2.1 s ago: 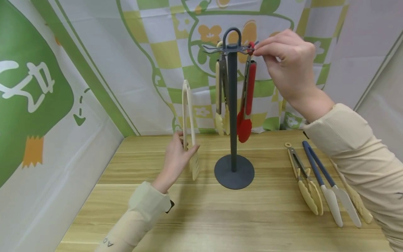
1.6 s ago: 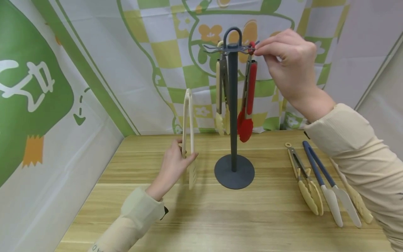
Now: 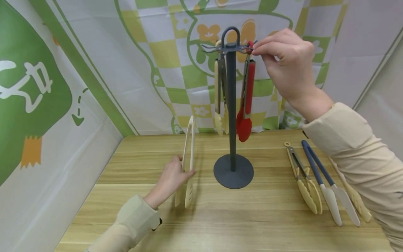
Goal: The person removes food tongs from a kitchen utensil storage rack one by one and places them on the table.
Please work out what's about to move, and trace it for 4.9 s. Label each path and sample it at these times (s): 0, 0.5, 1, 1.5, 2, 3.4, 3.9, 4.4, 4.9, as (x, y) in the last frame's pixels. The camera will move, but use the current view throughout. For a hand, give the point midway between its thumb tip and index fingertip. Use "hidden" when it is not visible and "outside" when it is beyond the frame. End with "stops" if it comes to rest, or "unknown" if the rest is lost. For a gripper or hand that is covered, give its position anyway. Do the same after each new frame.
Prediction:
cream plastic tongs: (190, 161) (190, 164) (191, 168) (191, 170) (192, 173) (192, 176) stops
left hand: (184, 164) (185, 167) (187, 171) (187, 174) (187, 176) (188, 180) (190, 181) (190, 179) (192, 175)

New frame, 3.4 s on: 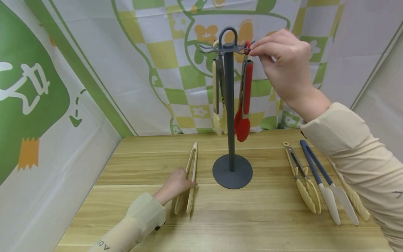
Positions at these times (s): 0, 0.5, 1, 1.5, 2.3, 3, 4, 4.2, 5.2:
left hand: (187, 181) (189, 181) (189, 180) (191, 175) (195, 145) (198, 124) (205, 107) (207, 106) (213, 104)
right hand: (249, 49) (249, 49) (249, 50) (248, 49) (244, 50) (240, 47) (236, 54) stops

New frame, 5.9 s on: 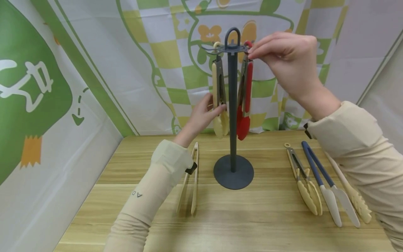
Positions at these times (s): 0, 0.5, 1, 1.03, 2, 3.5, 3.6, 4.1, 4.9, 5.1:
yellow and steel tongs: (219, 95) (217, 97) (217, 97) (217, 97) (214, 98) (213, 100) stops
left hand: (217, 101) (218, 102) (217, 103) (217, 103) (213, 104) (212, 109) (212, 109) (212, 108) stops

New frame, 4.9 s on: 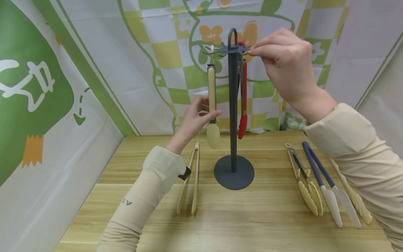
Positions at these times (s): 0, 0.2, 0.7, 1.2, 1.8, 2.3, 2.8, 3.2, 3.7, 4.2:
yellow and steel tongs: (212, 99) (212, 99) (210, 97) (205, 95) (198, 101) (192, 107) (187, 112) (184, 116) (180, 124) (177, 135)
left hand: (211, 107) (210, 107) (208, 105) (204, 103) (197, 107) (190, 113) (187, 117) (182, 121) (178, 127) (174, 135)

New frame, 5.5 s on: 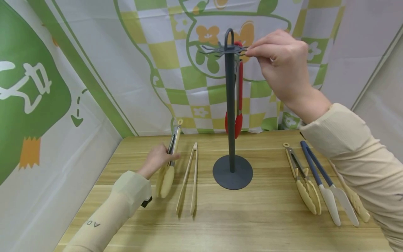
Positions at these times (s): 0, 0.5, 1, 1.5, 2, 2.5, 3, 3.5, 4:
yellow and steel tongs: (171, 157) (171, 164) (171, 168) (172, 170) (172, 172) (172, 174) stops
left hand: (171, 158) (172, 164) (171, 166) (172, 168) (172, 169) (173, 171) stops

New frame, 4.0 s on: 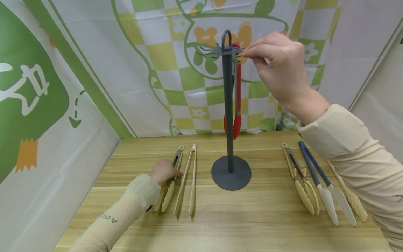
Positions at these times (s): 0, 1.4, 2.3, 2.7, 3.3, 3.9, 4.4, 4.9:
left hand: (173, 174) (175, 148) (182, 113) (186, 103) (192, 82) (199, 67) (209, 61) (214, 61)

